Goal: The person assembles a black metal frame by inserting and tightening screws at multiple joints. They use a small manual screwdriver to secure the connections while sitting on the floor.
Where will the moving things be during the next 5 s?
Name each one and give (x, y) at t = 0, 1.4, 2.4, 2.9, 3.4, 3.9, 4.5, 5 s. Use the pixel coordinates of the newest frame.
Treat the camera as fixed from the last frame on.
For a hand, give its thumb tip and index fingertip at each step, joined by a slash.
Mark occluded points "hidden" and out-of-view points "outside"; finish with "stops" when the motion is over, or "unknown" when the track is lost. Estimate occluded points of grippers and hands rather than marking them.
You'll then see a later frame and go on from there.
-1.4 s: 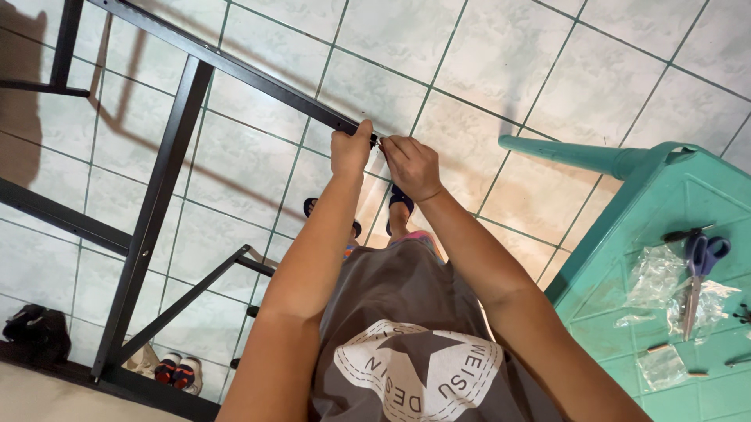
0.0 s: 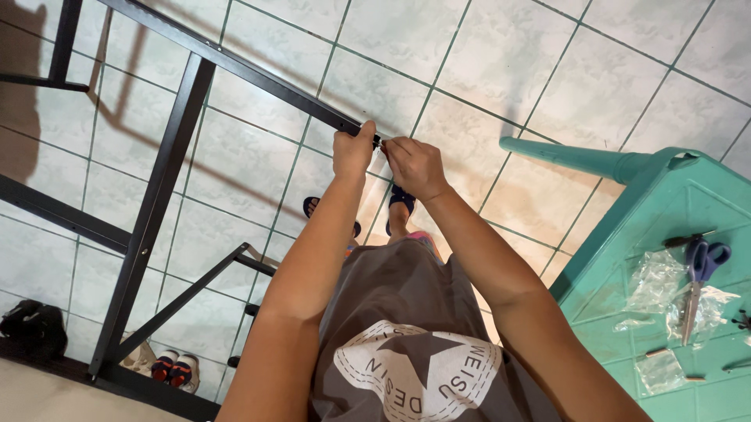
left hand: (373, 126)/(365, 140) (376, 127)/(363, 140) (374, 126)/(366, 141) (374, 126)/(364, 141) (374, 125)/(359, 140) (373, 126)/(359, 141) (387, 174)/(374, 149) (386, 160)/(389, 152)

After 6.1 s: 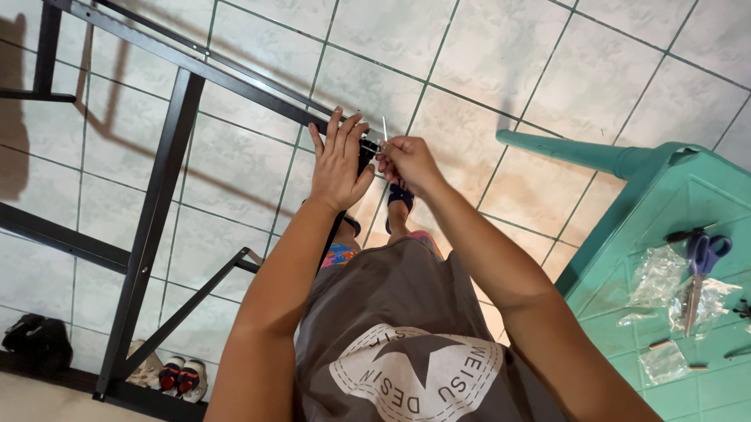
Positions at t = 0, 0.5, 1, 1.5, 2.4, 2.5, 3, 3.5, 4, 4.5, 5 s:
small silver hex key: (385, 131) (395, 175) hidden hidden (372, 165) (372, 165) (378, 163) (384, 151) (381, 146) (375, 182) (375, 179)
left hand: (372, 168)/(365, 125) (367, 184)/(366, 168) (352, 151)/(356, 151) (345, 150)/(366, 138) (340, 156)/(369, 144) stops
right hand: (382, 142)/(380, 157) (402, 167)/(390, 158) (383, 159)/(384, 154) (384, 160)/(379, 157) (379, 163)/(375, 160) (380, 163)/(375, 160) (379, 165)/(378, 157) (382, 160)/(383, 147) (376, 163)/(378, 154) (378, 164)/(373, 175) (377, 158)/(373, 169)

